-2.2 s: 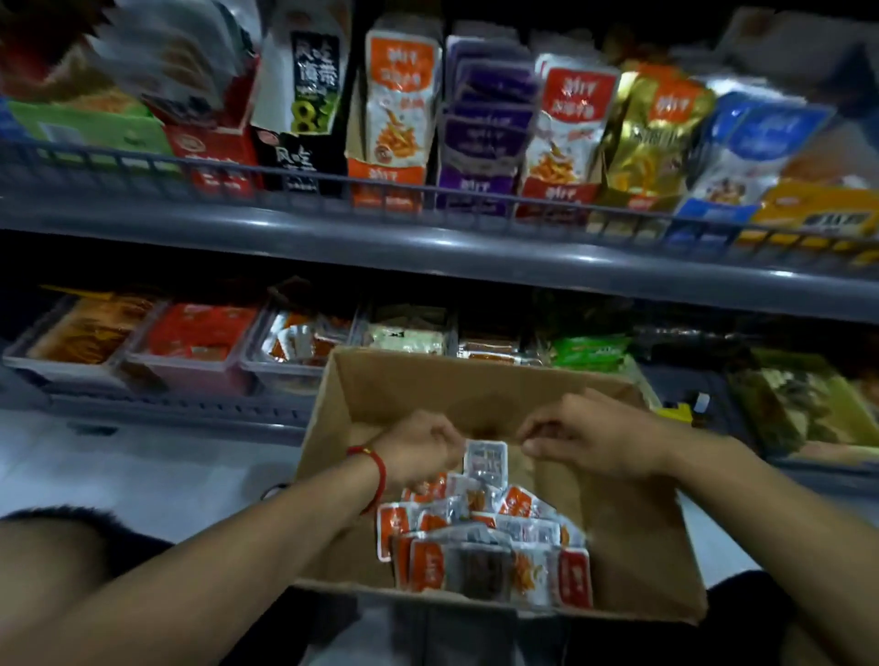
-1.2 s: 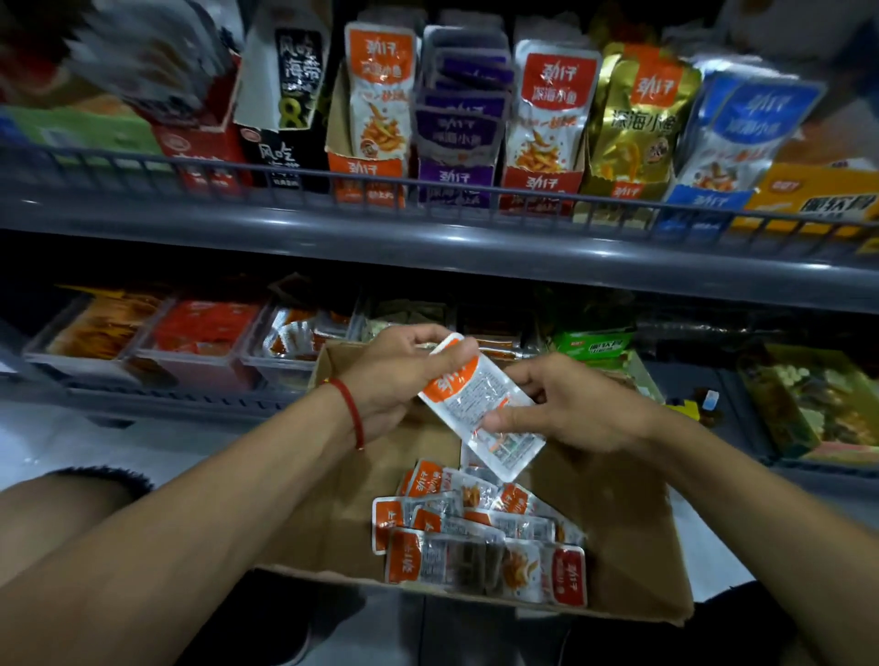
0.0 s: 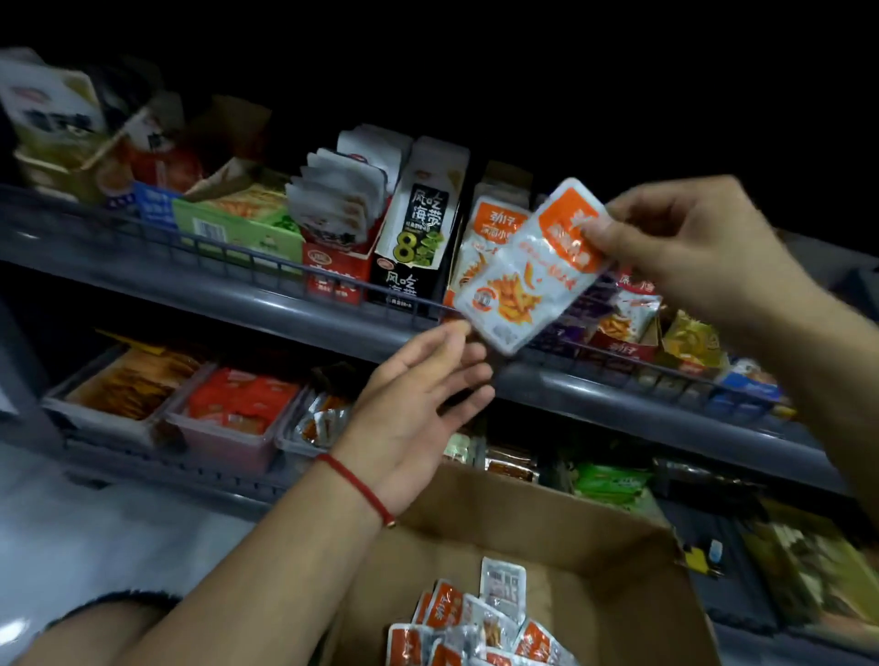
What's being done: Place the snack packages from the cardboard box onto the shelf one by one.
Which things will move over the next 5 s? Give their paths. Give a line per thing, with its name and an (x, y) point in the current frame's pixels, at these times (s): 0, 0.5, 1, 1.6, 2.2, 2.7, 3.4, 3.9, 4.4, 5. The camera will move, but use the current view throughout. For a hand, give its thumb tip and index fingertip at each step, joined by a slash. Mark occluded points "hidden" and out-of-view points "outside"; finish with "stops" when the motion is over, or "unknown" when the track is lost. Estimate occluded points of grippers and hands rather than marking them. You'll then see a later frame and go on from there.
orange and white snack packet: (533, 266) (481, 253) (484, 256) (488, 260) (488, 260) (488, 260) (488, 260) (488, 260) hidden hidden
orange and white snack packet: (416, 645) (416, 645) (416, 645) (416, 645) (416, 645) (537, 628) (569, 480) (551, 215) (488, 256) (489, 257)
left hand: (463, 336)/(475, 329) (422, 342)/(427, 330) (423, 347)/(426, 333) (442, 403)/(452, 394) (434, 648)/(408, 631) (528, 572)/(542, 572) (530, 484)/(527, 467) (429, 345)/(442, 343) (414, 348)/(423, 336) (422, 357)/(428, 340)
right hand: (590, 226)/(583, 239) (500, 214)/(503, 211) (508, 206)/(518, 192) (568, 185)/(561, 194) (580, 581)/(569, 566) (574, 566)/(561, 553) (619, 480)/(604, 461) (595, 195)/(595, 181) (499, 221)/(510, 204) (501, 212)/(506, 185)

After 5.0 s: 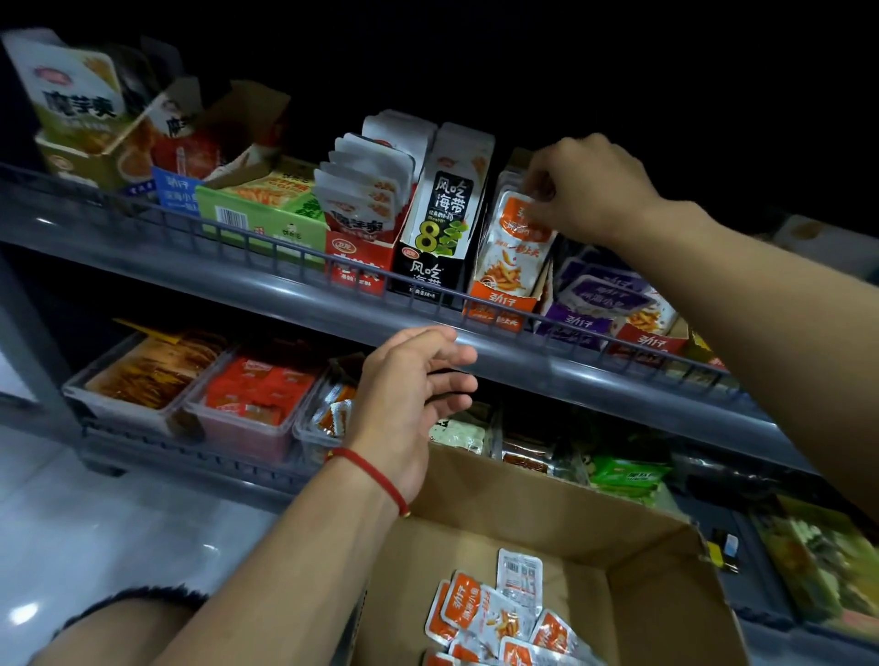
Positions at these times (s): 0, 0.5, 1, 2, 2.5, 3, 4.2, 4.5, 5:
red and white snack packet: outside outside outside (611, 605) (661, 510) (684, 454) (670, 294) stops
left hand: (454, 349)/(459, 331) (522, 462)/(533, 459) outside (593, 583)/(597, 580) (640, 537)/(623, 505) (658, 457)/(653, 446) (580, 451)/(581, 416) (564, 512)/(575, 494) outside/(533, 638)
right hand: (529, 201)/(534, 174) (595, 461)/(582, 457) (675, 557)/(658, 544) (684, 550)/(669, 527) (714, 490)/(699, 504) (745, 446)/(720, 455) (719, 258)/(726, 234) (672, 430)/(661, 421) (617, 527)/(604, 523)

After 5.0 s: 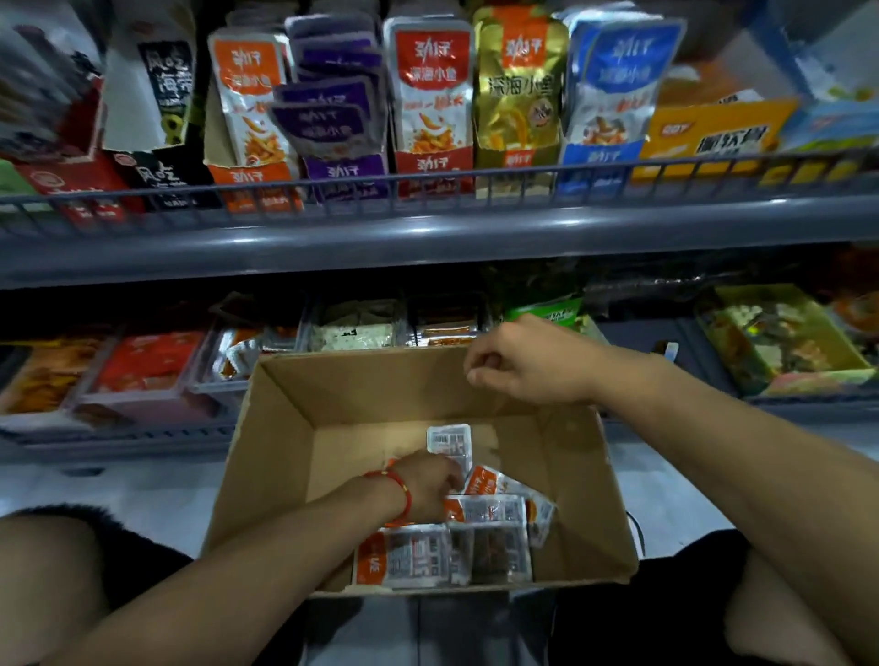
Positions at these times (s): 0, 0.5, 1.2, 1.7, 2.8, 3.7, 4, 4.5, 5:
orange and white snack packet: (485, 509) (483, 468) (403, 331) (313, 219) (246, 104) stops
orange and white snack packet: (416, 485) (416, 485) (416, 485) (416, 485) (416, 485) (416, 485) (416, 485) (416, 485) (427, 435)
left hand: (445, 516)/(459, 491) (459, 452)/(463, 452) (410, 332)/(427, 331) (265, 272)/(267, 243) (128, 225)/(151, 220) (201, 264)/(215, 255) (326, 353)/(335, 354) (405, 511)/(413, 462) (402, 419)/(413, 422)
right hand: (467, 374)/(463, 374) (486, 395)/(482, 382) (413, 340)/(402, 352) (342, 168)/(340, 172) (238, 98)/(221, 33) (144, 22)/(137, 2) (352, 362)/(369, 354) (435, 397)/(426, 392) (459, 394)/(454, 390)

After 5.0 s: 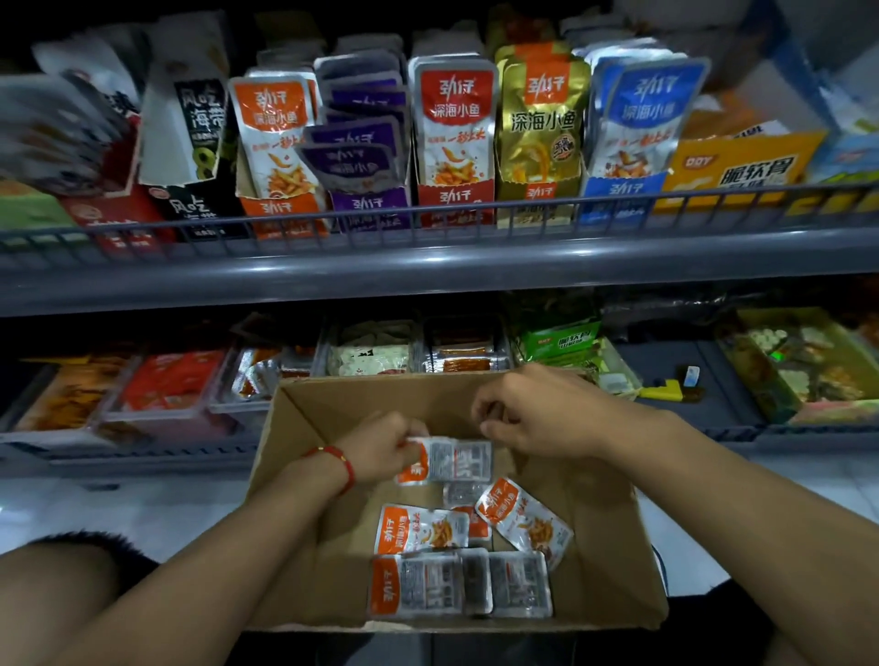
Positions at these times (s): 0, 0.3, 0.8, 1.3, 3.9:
orange and white snack packet: (444, 460) (482, 447) (448, 361) (330, 227) (276, 140)
orange and white snack packet: (422, 530) (422, 530) (422, 530) (422, 530) (456, 476)
left hand: (419, 444)/(429, 447) (424, 409)/(449, 407) (412, 421)/(413, 386) (260, 283)/(267, 271) (421, 448)/(429, 442)
right hand: (479, 422)/(473, 417) (461, 374)/(451, 393) (476, 328)/(486, 321) (349, 184)/(352, 199) (462, 425)/(460, 414)

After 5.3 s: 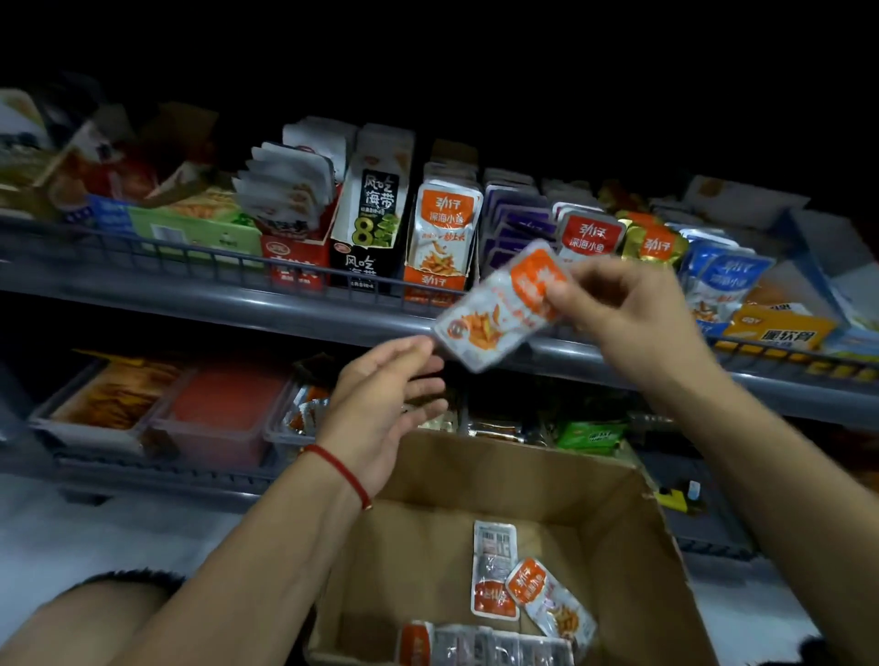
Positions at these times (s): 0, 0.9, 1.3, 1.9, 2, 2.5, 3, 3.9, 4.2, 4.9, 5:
orange and white snack packet: (503, 306) (439, 230) (441, 233) (441, 233) (441, 233) (441, 233) (441, 233) (441, 233) hidden hidden hidden
orange and white snack packet: (551, 603) (551, 603) (551, 603) (551, 603) (556, 605) (542, 557) (534, 423) (465, 192) (436, 216) (441, 224) (437, 235)
left hand: (427, 346)/(437, 345) (384, 341)/(385, 328) (417, 394)/(421, 382) (530, 595)/(519, 576) (546, 588)/(521, 562) (547, 560)/(539, 524) (541, 453)/(516, 425) (404, 334)/(404, 315) (400, 328)/(401, 308) (405, 332)/(403, 311) (405, 332)/(406, 314)
right hand: (547, 288)/(543, 293) (453, 194)/(457, 170) (489, 310)/(479, 307) (600, 534)/(585, 515) (600, 514)/(582, 481) (602, 519)/(580, 475) (559, 443)/(559, 441) (498, 153)/(501, 147) (446, 171)/(452, 162) (452, 179)/(458, 167) (447, 191)/(450, 178)

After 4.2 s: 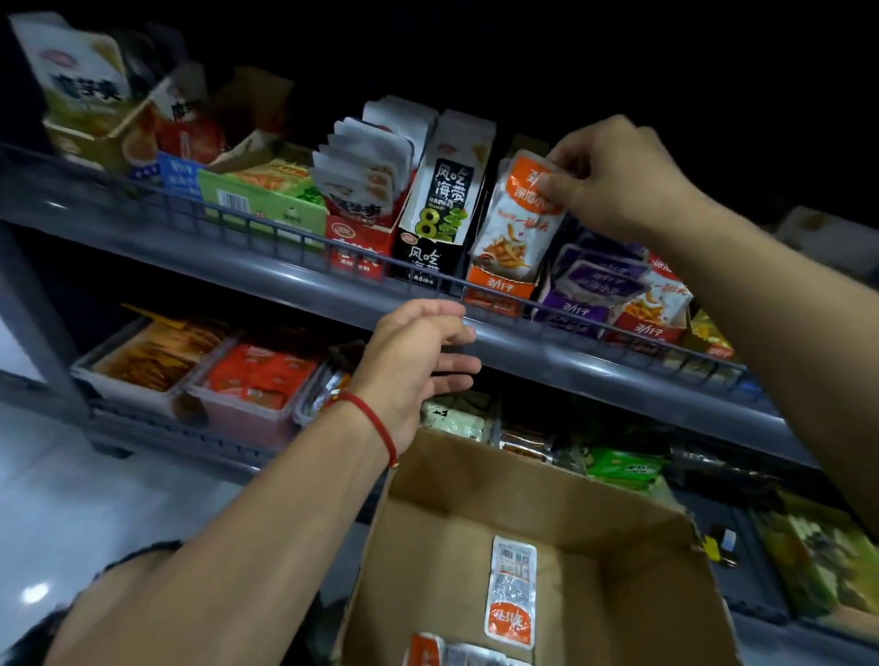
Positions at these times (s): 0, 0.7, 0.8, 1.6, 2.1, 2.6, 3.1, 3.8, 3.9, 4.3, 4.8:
orange and white snack packet: (519, 217) (520, 226) (513, 237) (517, 247) (517, 247) (517, 247) (517, 247) (517, 247) (517, 247) hidden hidden
orange and white snack packet: (453, 654) (453, 654) (453, 654) (453, 654) outside (565, 575) (581, 456) (581, 178) (554, 186) (515, 239) (517, 235)
left hand: (466, 333)/(468, 311) (470, 338)/(470, 315) (470, 339)/(472, 319) (526, 571)/(536, 569) (448, 658)/(459, 649) (566, 527)/(580, 532) (569, 478)/(563, 451) (480, 322)/(475, 322) (477, 325)/(472, 319) (465, 329)/(462, 322) (508, 478)/(518, 470)
right hand: (538, 170)/(543, 161) (540, 179)/(546, 166) (530, 191)/(534, 177) (596, 514)/(579, 505) (605, 567)/(589, 554) (594, 524)/(577, 520) (642, 462)/(619, 455) (631, 118)/(631, 107) (590, 124)/(594, 106) (519, 201)/(523, 179) (579, 432)/(564, 428)

